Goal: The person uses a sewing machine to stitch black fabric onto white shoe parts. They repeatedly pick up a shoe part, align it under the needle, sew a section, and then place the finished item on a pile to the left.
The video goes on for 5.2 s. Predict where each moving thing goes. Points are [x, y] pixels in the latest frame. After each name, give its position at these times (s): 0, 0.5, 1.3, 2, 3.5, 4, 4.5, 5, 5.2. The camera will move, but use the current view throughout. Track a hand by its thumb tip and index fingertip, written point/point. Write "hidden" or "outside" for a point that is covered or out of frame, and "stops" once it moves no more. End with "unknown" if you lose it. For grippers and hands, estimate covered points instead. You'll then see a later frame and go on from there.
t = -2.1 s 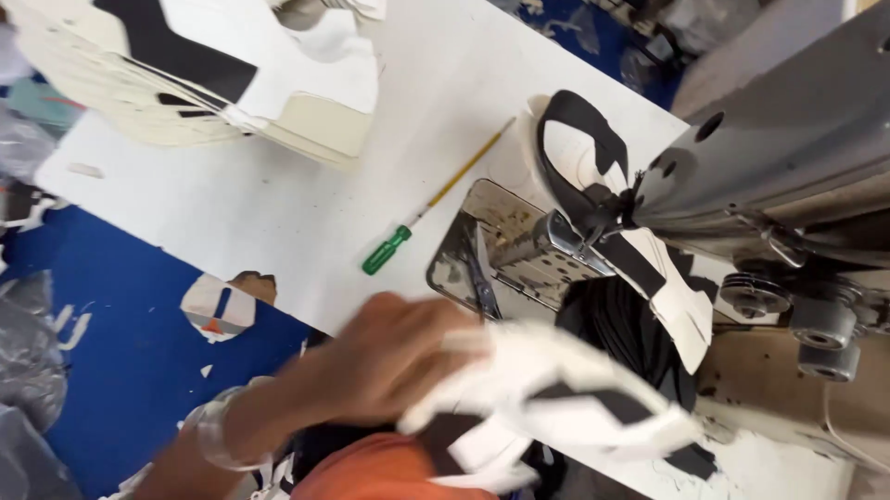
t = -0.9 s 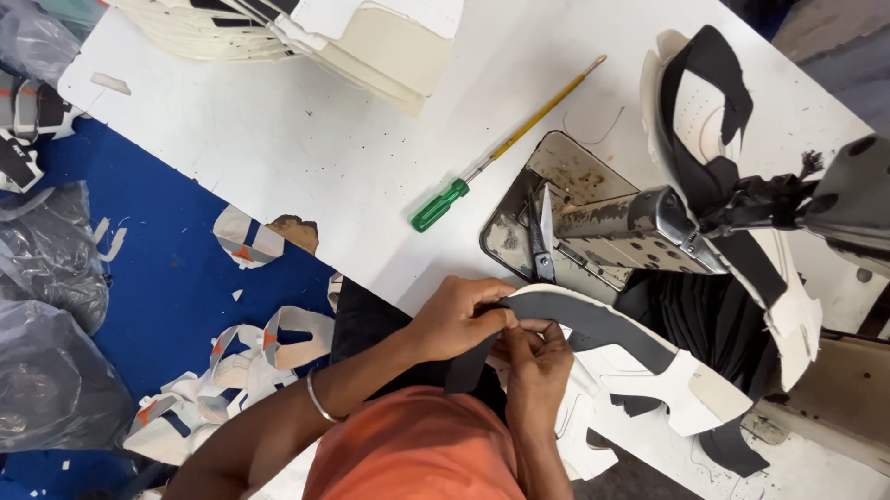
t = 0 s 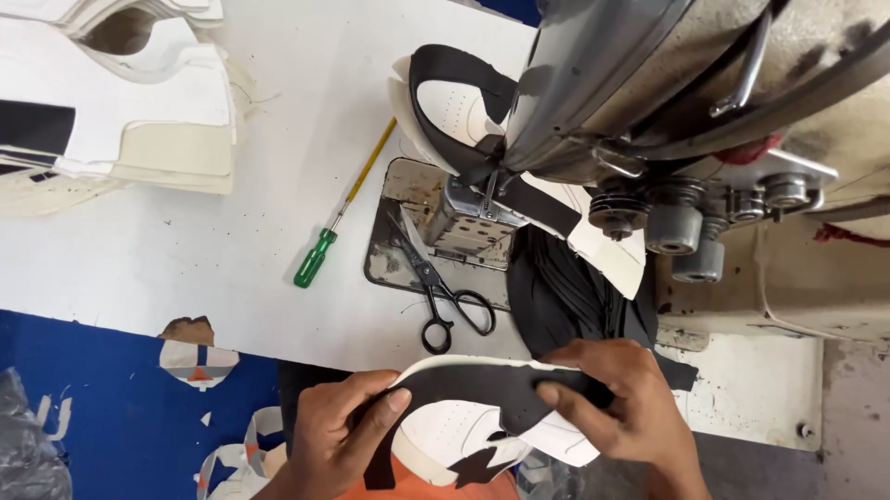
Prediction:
white and black shoe upper: [480, 428] [472, 445] [413, 451] [418, 265] [471, 249] [500, 229] [500, 221] [519, 232] [519, 232]
curved black fabric strip: [445, 381] [425, 402] [412, 405] [446, 230] [408, 304] [464, 287] [471, 284] [490, 278] [490, 278]
white shoe upper with black toe trim: [487, 146] [487, 146] [487, 146] [487, 146] [487, 146] [487, 146] [487, 146] [379, 115] [369, 65]
black-handled scissors: [432, 282] [432, 282] [432, 282] [432, 282] [432, 282] [432, 282] [432, 282] [441, 297] [441, 307]
left hand: [401, 396]/[400, 383] [424, 433]/[428, 386] [422, 402]/[429, 394] [425, 239]/[462, 215] [454, 220]/[468, 188] [467, 266]/[470, 233] [457, 244]/[462, 211] [324, 132]/[312, 93] [311, 154]/[291, 90]
right hand: [551, 398]/[548, 364] [557, 390]/[555, 388] [514, 392]/[516, 375] [547, 225]/[555, 202] [550, 332]/[478, 248] [596, 248]/[516, 241] [598, 280]/[579, 218] [443, 346]/[466, 302] [435, 368]/[428, 325]

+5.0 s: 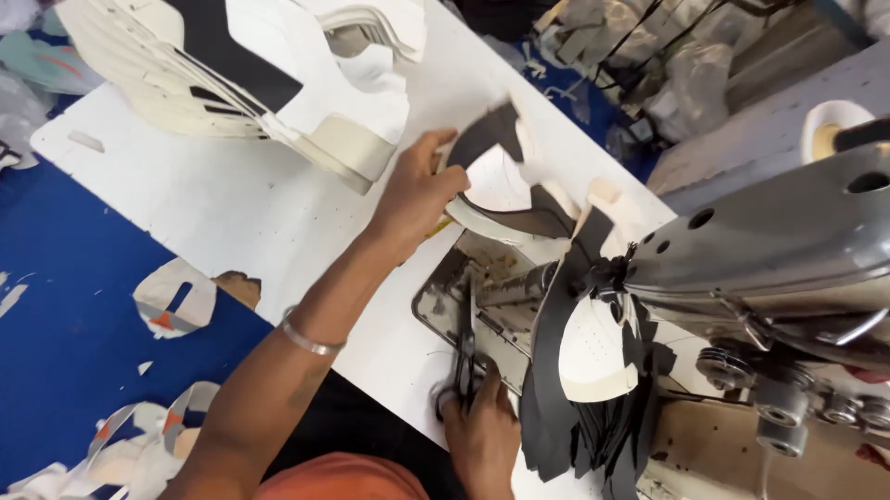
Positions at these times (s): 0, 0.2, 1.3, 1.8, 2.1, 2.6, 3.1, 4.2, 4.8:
curved black fabric strip: [545, 354] [545, 354] [545, 354] [543, 367] [540, 363] [535, 361] [548, 350] [562, 359] [560, 352]
white shoe upper with black toe trim: [501, 181] [532, 151] [541, 148] hidden hidden hidden hidden hidden hidden
black-handled scissors: [466, 347] [473, 359] [533, 302] [478, 289] stops
left hand: [466, 181]/[462, 143] [468, 201]/[479, 149] [483, 207]/[471, 165] [560, 329]/[560, 290] [551, 328]/[562, 312] [548, 323]/[557, 298] [565, 310]/[565, 286] [550, 332]/[558, 319] [552, 330]/[559, 320]
right hand: [455, 393]/[489, 361] [462, 415]/[459, 370] [492, 331]/[500, 299] [516, 412]/[529, 398] [607, 398]/[653, 344] [597, 367]/[578, 312] [612, 361]/[597, 305] [611, 386]/[592, 313] [588, 408]/[592, 313]

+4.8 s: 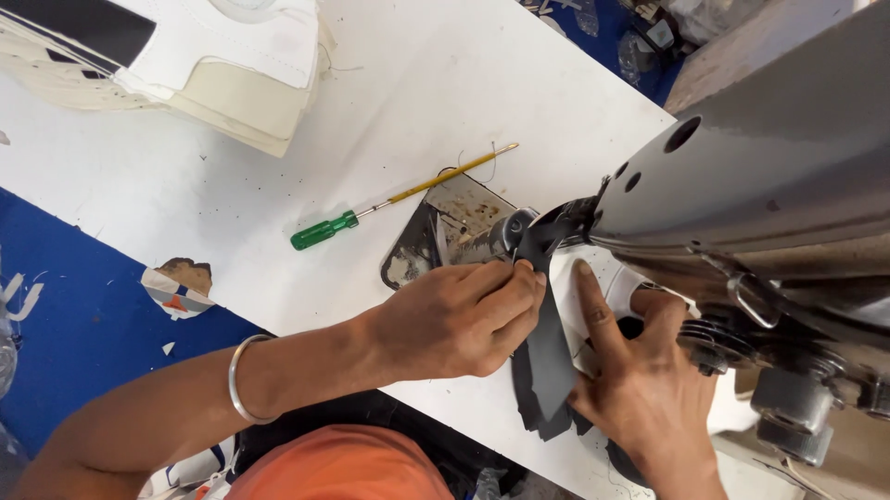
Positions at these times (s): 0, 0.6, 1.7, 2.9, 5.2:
white and black shoe upper: [591, 292] [594, 295] [580, 327] [552, 313] [574, 315]
curved black fabric strip: [545, 319] [536, 313] [529, 282] [546, 228] [566, 217]
left hand: [520, 300]/[526, 287] [503, 304]/[522, 285] [468, 284]/[517, 262] [524, 258]/[532, 231] [532, 264]/[543, 209]
right hand: [585, 380]/[584, 269] [526, 354]/[585, 272] [478, 345]/[570, 291] [537, 323]/[570, 295] unknown

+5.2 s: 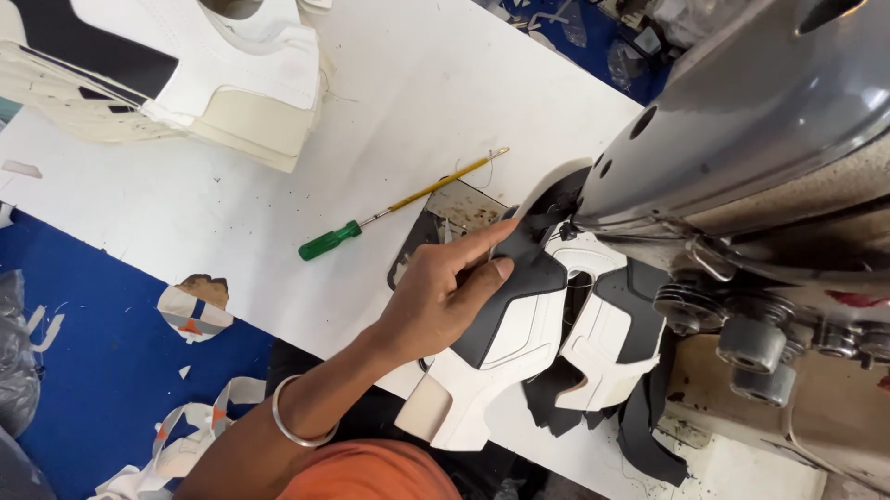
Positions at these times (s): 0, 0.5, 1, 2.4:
white and black shoe upper: [549, 312] [547, 310] [544, 312] [543, 287]
curved black fabric strip: [535, 222] [537, 219] [539, 218] [533, 163]
left hand: [507, 267]/[515, 216] [503, 268]/[509, 214] [512, 275]/[520, 250] [508, 239]/[542, 208]

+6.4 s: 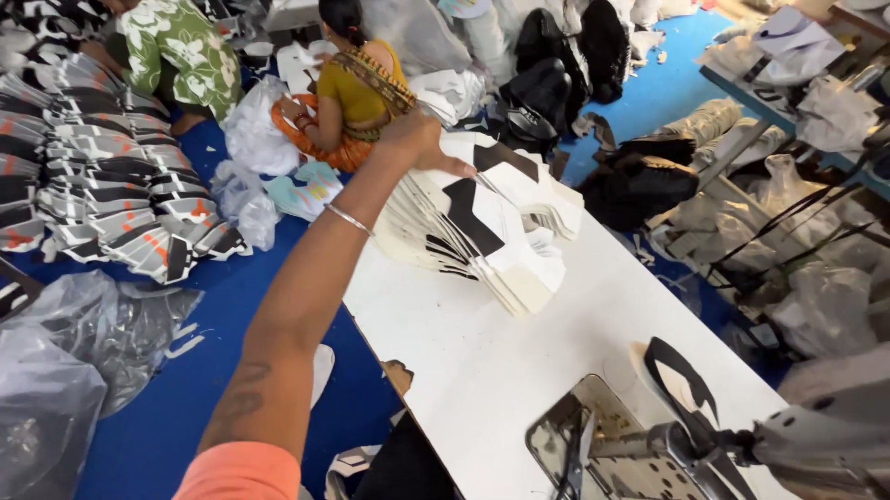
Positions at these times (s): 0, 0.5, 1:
white and black shoe upper: [494, 208] [559, 321] [572, 427]
left hand: [470, 179]/[429, 142] [492, 306]/[508, 265] [476, 420]/[475, 399]

